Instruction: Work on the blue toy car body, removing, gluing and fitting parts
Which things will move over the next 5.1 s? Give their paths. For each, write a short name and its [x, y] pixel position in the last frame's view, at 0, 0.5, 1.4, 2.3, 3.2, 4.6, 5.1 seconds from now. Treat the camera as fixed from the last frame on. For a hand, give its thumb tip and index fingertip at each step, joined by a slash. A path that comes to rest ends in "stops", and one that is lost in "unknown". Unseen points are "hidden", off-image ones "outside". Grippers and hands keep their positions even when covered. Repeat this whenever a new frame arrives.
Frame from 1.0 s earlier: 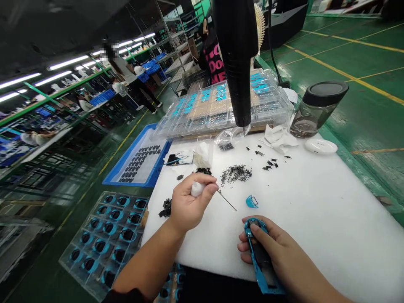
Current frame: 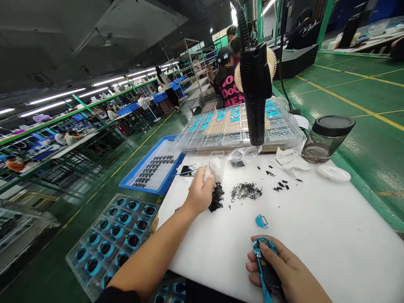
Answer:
small white glue bottle with needle tip: [207, 169] [223, 180] [226, 182] stops
right hand: [257, 238]/[250, 246] [257, 236]/[250, 243] [256, 244]/[249, 242] [255, 249]/[249, 243] [254, 248]/[248, 243] [255, 238]/[248, 244] [256, 241]/[249, 247]

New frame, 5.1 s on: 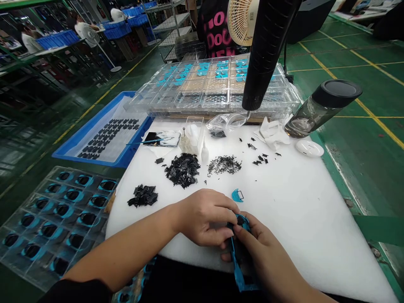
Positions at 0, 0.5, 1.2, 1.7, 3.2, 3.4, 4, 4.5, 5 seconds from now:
blue toy car body: [244, 253] [245, 254] [244, 254] [244, 255] [245, 253] [244, 252] [249, 248] [256, 251] [270, 244]
left hand: [233, 234]/[238, 228] [233, 235]/[244, 226] [236, 236]/[246, 225] [233, 229]/[246, 226] [230, 229]/[242, 223] [230, 227]/[240, 222] [237, 221]/[240, 220] [215, 217]/[222, 211] [205, 224]/[212, 225]
right hand: [233, 219]/[224, 222] [230, 219]/[222, 223] [231, 220]/[223, 222] [230, 223]/[223, 224] [232, 224]/[226, 225] [235, 225]/[227, 221] [241, 227]/[233, 208] [240, 225]/[240, 206] [263, 209]/[240, 201]

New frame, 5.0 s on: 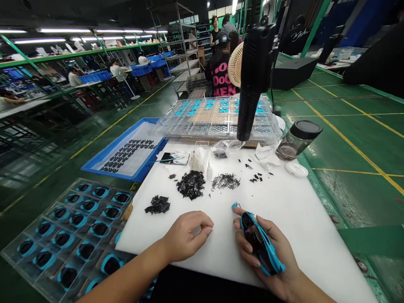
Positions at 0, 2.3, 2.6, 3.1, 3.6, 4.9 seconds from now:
blue toy car body: [260, 244] [249, 234] [250, 240] [247, 244] stops
thin blue brush: [165, 161] [149, 160] [177, 177] [202, 212] [207, 219] [186, 211]
left hand: [208, 228]/[214, 229] [125, 155]/[130, 157] [141, 164]/[147, 166] [177, 207]/[181, 202] [188, 216]/[191, 211] [164, 205]/[164, 202]
right hand: [254, 216]/[237, 210] [247, 212]/[232, 209] [247, 213]/[231, 210] [248, 214]/[229, 211] stops

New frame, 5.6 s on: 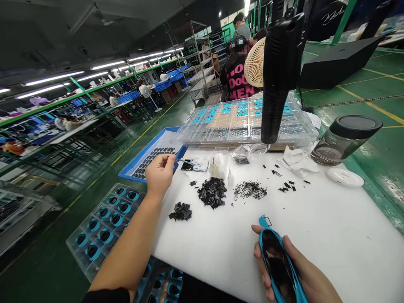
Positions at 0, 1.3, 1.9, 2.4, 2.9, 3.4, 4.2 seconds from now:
thin blue brush: [186, 162] [230, 228] [229, 229] [231, 234] [234, 236] [233, 237] [236, 239]
left hand: [174, 157]/[174, 158] [212, 217]/[214, 215] [215, 220]/[217, 217] [217, 230]/[218, 225] [222, 234]/[221, 226] [221, 234]/[220, 227] [227, 238]/[226, 232]

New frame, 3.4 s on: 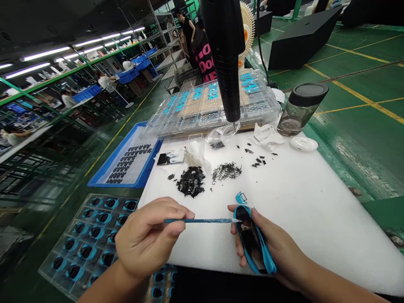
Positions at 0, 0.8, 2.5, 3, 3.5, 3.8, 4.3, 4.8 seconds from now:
blue toy car body: [254, 241] [253, 241] [264, 235] [261, 231] [259, 227] [258, 234] [256, 232] [256, 230]
thin blue brush: [201, 221] [203, 222] hidden [149, 154] [159, 164] stops
right hand: [249, 207]/[230, 207] [249, 207]/[230, 208] [258, 201]/[235, 200] unknown

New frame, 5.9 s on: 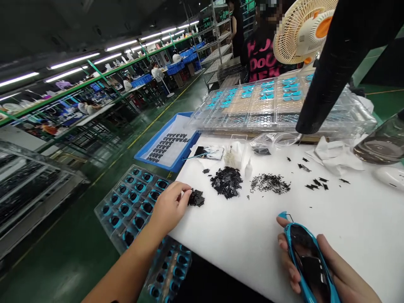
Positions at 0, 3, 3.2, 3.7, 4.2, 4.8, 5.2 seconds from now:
blue toy car body: [310, 266] hidden hidden hidden [307, 247] [306, 298] [309, 302]
small blue toy car door: hidden hidden hidden hidden hidden [350, 249] [377, 259]
left hand: [191, 193]/[192, 193] [338, 92]/[329, 91] [349, 87]/[339, 89] unknown

